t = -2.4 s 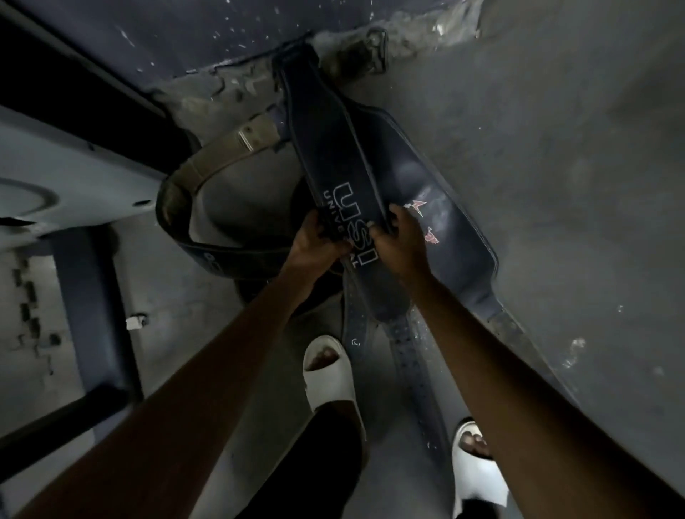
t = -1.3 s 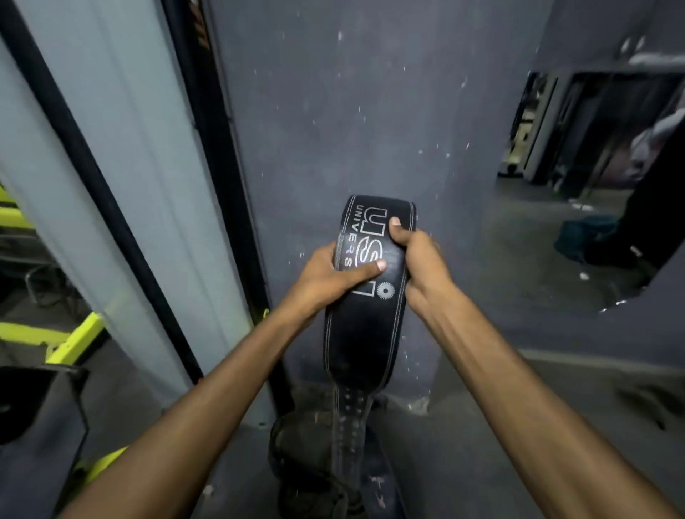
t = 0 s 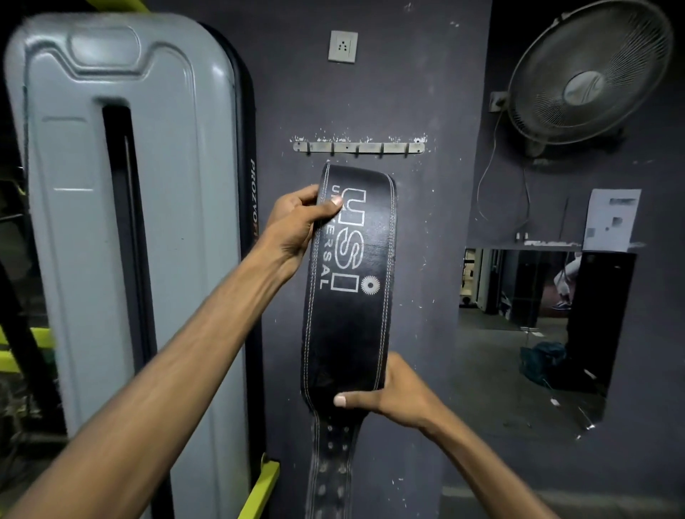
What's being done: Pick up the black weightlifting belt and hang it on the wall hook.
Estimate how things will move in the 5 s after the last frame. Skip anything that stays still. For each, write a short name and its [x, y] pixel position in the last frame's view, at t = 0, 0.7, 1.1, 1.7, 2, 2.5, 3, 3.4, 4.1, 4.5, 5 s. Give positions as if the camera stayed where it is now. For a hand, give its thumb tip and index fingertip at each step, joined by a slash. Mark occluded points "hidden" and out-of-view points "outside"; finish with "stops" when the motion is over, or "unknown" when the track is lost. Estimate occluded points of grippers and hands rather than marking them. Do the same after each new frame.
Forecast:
black USI weightlifting belt: [348, 289] [345, 328] [361, 341] [383, 340] [373, 350] [383, 332] [413, 345] [403, 309] [386, 275] [406, 248] [409, 238]
left hand: [340, 209]/[342, 198] [345, 191]/[345, 186] [362, 220]/[357, 211] [367, 212]/[372, 219] [379, 214]/[380, 197] [395, 260]/[393, 234] [391, 217]/[393, 225] [391, 248]/[393, 243] [388, 222]/[377, 209] [402, 198]/[400, 189] [403, 175]/[397, 171]
right hand: [340, 396]/[337, 366] [363, 241]/[360, 223] [377, 191]/[377, 192] [388, 201]/[385, 191] [376, 300]/[381, 268] [412, 190]/[392, 210] [409, 251]/[400, 253] [404, 207]/[401, 218] [396, 217]/[405, 214] [407, 191]/[419, 176] [408, 168]/[419, 151]

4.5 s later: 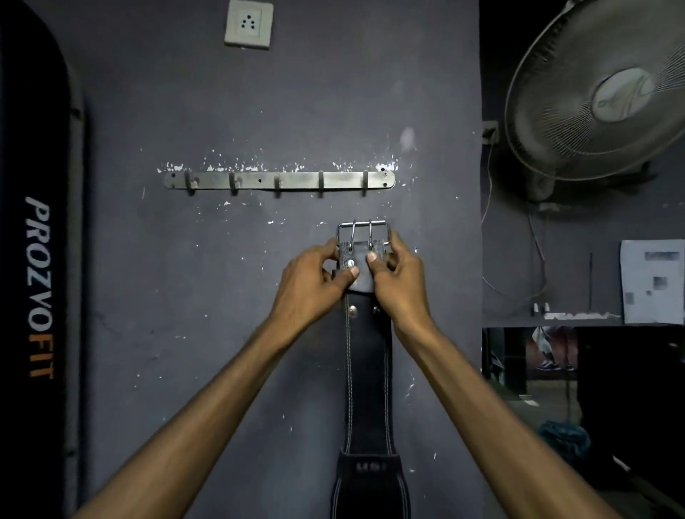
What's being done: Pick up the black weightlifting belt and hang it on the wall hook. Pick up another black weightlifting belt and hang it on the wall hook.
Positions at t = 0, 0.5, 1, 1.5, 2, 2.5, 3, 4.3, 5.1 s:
black USI weightlifting belt: [369, 391] [393, 322] [381, 365] outside stops
left hand: [356, 268]/[351, 250] [360, 223]/[349, 216] [353, 255]/[345, 212] [343, 417]/[337, 362] outside outside outside unknown
right hand: [367, 253]/[389, 224] [368, 210]/[386, 182] [367, 227]/[373, 205] [376, 383]/[387, 360] outside outside outside outside unknown

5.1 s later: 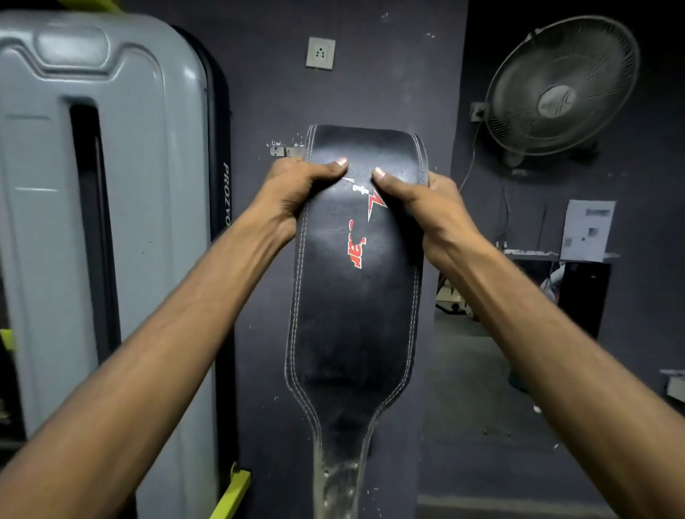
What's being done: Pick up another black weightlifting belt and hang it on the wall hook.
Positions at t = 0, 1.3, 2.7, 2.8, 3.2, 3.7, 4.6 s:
wide black weightlifting belt with red logo: [355, 273] [343, 295] [342, 296] [340, 303] [339, 323] [354, 309] [340, 282]
left hand: [351, 168]/[342, 172] [331, 163]/[326, 142] [344, 155]/[344, 130] [345, 158]/[345, 130] [344, 196]/[341, 193] [357, 209]/[355, 214] [339, 214]/[335, 193]
right hand: [372, 176]/[377, 176] [369, 133]/[360, 151] [367, 320]/[368, 280] [372, 264]/[369, 246] [364, 167]/[372, 175] [383, 188]/[381, 200] [346, 200]/[358, 183]

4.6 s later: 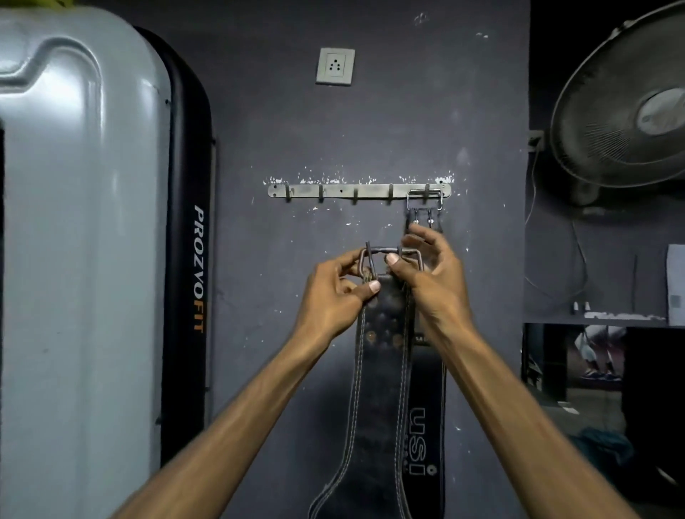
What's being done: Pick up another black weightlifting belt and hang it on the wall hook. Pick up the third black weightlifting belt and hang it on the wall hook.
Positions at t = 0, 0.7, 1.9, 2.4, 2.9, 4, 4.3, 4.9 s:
wide black weightlifting belt with red logo: [377, 407] [377, 317] [379, 387] stops
left hand: [376, 284]/[366, 246] [386, 197]/[379, 175] [362, 272]/[358, 237] [356, 408]/[348, 362] outside outside outside outside
right hand: [387, 259]/[408, 228] [392, 202]/[408, 187] [379, 265]/[389, 240] [380, 386]/[388, 358] outside outside outside outside

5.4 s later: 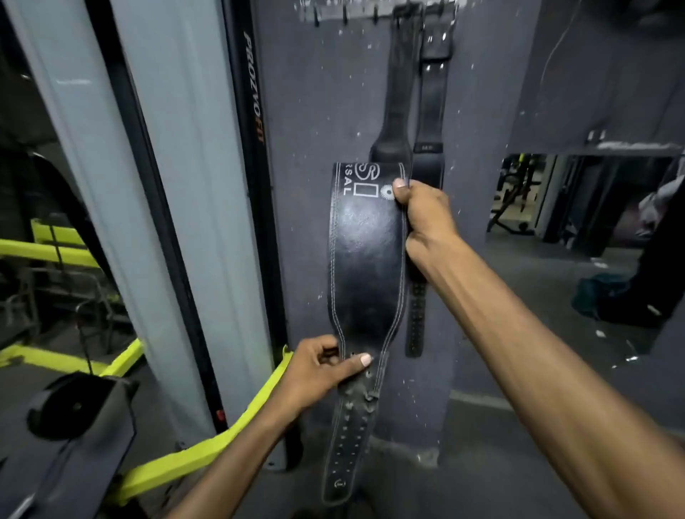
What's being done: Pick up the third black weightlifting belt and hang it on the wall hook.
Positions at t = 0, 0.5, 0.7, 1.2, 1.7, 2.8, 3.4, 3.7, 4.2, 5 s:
black USI weightlifting belt with tan lining: [367, 262] [331, 154] [250, 86] [259, 79] [276, 69] [410, 69] [401, 158] [425, 168] [419, 197] [322, 146]
left hand: [369, 361]/[354, 364] outside outside outside outside outside outside [435, 21]/outside [404, 20]/[395, 35] [324, 51]/[330, 63]
right hand: [387, 191]/[384, 194] outside/[397, 2] [352, 207]/[357, 168] outside outside outside [438, 121]/[432, 93] outside [424, 37]/[418, 52] [343, 77]/[353, 57]

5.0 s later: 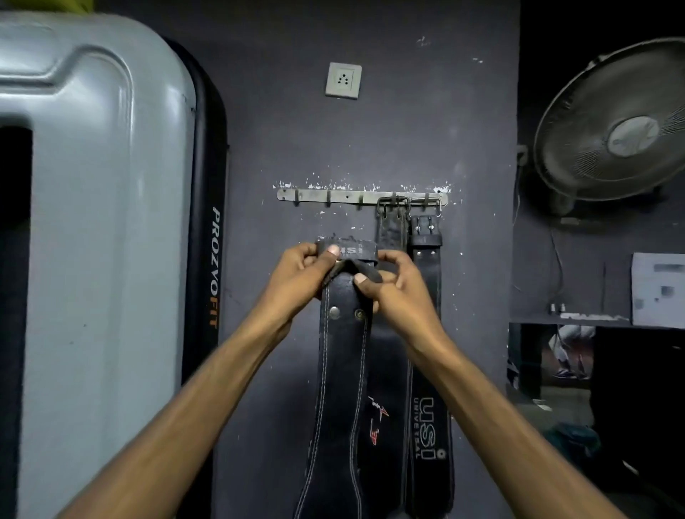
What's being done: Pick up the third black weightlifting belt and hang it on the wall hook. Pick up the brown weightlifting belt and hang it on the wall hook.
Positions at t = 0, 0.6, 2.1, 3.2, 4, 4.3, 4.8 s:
black USI weightlifting belt with tan lining: [340, 396] [351, 324] [347, 371] [347, 371] hidden hidden hidden
left hand: [335, 249]/[338, 260] [348, 236]/[337, 219] [334, 326]/[331, 297] outside outside outside outside
right hand: [359, 280]/[370, 256] [359, 255]/[375, 222] [356, 332]/[367, 298] outside outside outside outside

